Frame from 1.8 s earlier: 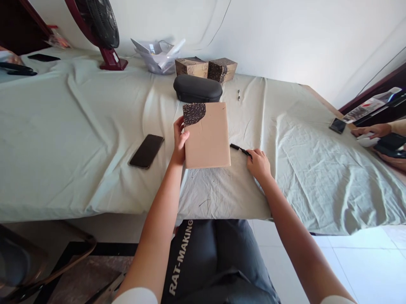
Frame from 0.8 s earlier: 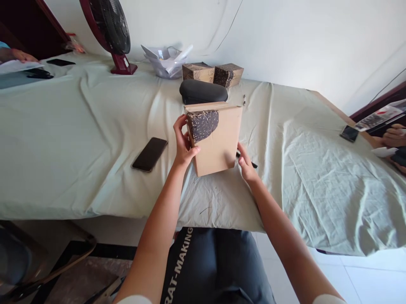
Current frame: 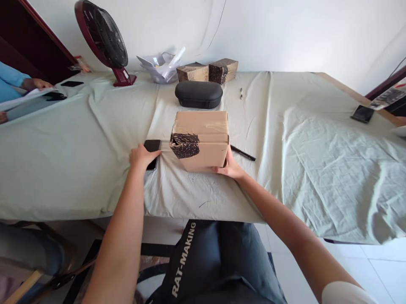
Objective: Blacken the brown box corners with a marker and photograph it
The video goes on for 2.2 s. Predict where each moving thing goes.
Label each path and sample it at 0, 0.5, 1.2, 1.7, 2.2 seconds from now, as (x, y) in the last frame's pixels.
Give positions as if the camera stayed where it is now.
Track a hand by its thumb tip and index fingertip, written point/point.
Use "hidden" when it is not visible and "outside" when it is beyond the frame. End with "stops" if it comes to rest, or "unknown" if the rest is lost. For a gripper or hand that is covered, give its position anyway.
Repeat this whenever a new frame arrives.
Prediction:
brown cardboard box with blackened corner: (201, 142) (203, 140) (205, 141) (208, 139) (210, 142)
black smartphone: (151, 153) (136, 168) (156, 169) (160, 172) (162, 181)
left hand: (163, 151)/(151, 146) (161, 174)/(116, 157) (177, 175)/(133, 152) (170, 173)/(157, 167) (174, 170)/(161, 160)
right hand: (213, 172)/(223, 133) (211, 170)/(223, 133) (211, 169)/(221, 133) (218, 161)/(217, 138) (224, 156)/(217, 142)

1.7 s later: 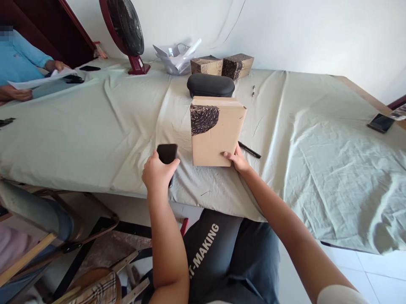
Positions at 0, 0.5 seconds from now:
black smartphone: (167, 158) (168, 167)

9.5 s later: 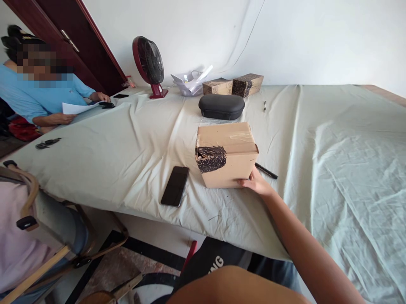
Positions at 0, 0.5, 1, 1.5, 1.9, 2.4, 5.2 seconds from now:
black smartphone: (175, 186) (175, 186) (175, 186) (178, 183) (179, 183) (182, 166) hidden
right hand: (237, 182)/(237, 151) (237, 182)/(238, 150) (238, 181)/(238, 150) (239, 176)/(242, 147) (242, 170)/(244, 146) (243, 168)/(243, 148) (241, 173)/(240, 156)

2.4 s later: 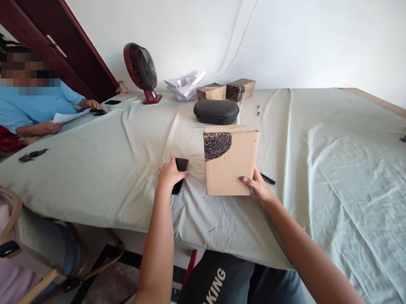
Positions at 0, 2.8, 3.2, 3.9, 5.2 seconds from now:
brown cardboard box with blackened corner: (230, 160) (222, 157) (214, 157) (211, 148) (228, 154)
black smartphone: (179, 175) hidden hidden (190, 170) (190, 170)
left hand: (187, 172)/(174, 157) (193, 152)/(208, 159) (175, 153)/(198, 158) (184, 149)/(195, 154) (198, 164)/(199, 156)
right hand: (241, 177)/(240, 155) (240, 182)/(238, 165) (243, 173)/(242, 161) (263, 170)/(265, 153) (256, 173)/(260, 159)

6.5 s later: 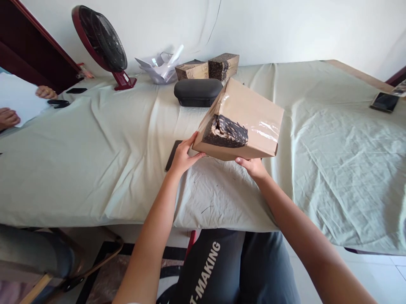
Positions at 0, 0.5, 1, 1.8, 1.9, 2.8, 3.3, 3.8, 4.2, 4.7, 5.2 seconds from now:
brown cardboard box with blackened corner: (240, 122) (233, 123) (231, 122) (218, 133) (216, 134) (214, 135) (202, 129) (219, 138) (220, 138) (225, 141) (224, 145)
black marker pen: (257, 156) (257, 156) (257, 156) (257, 156) (257, 156) (257, 156) (242, 148) (252, 156) (296, 125) hidden (265, 84)
left hand: (206, 155)/(200, 137) (204, 154)/(202, 143) (207, 155)/(204, 143) (206, 124)/(198, 116) (205, 124)/(195, 119) (199, 138)/(193, 117) (182, 132)/(187, 127) (201, 138)/(200, 119) (204, 139)/(196, 113) (209, 142)/(198, 113) unknown
right hand: (234, 159)/(235, 131) (231, 156)/(238, 127) (235, 158)/(238, 129) (234, 153)/(232, 134) (234, 153)/(231, 135) (241, 144)/(239, 128) (240, 148)/(237, 148) (243, 154)/(245, 141) (287, 115)/(279, 109) (252, 63)/(249, 67) (235, 98)/(239, 98)

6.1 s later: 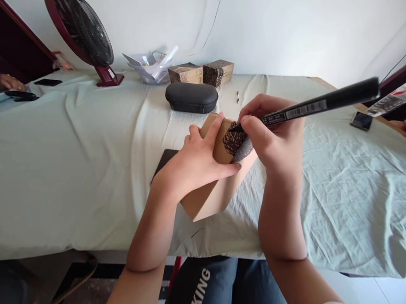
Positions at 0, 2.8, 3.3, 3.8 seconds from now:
brown cardboard box with blackened corner: (217, 173) (184, 156) (191, 158) (198, 160)
black marker pen: (308, 107) (238, 162) (237, 160) (249, 177)
left hand: (241, 165)/(223, 116) (164, 162)/(159, 138) unknown
right hand: (242, 112)/(244, 130) (234, 163)/(236, 157) (236, 162)/(235, 161) (228, 195)/(224, 150)

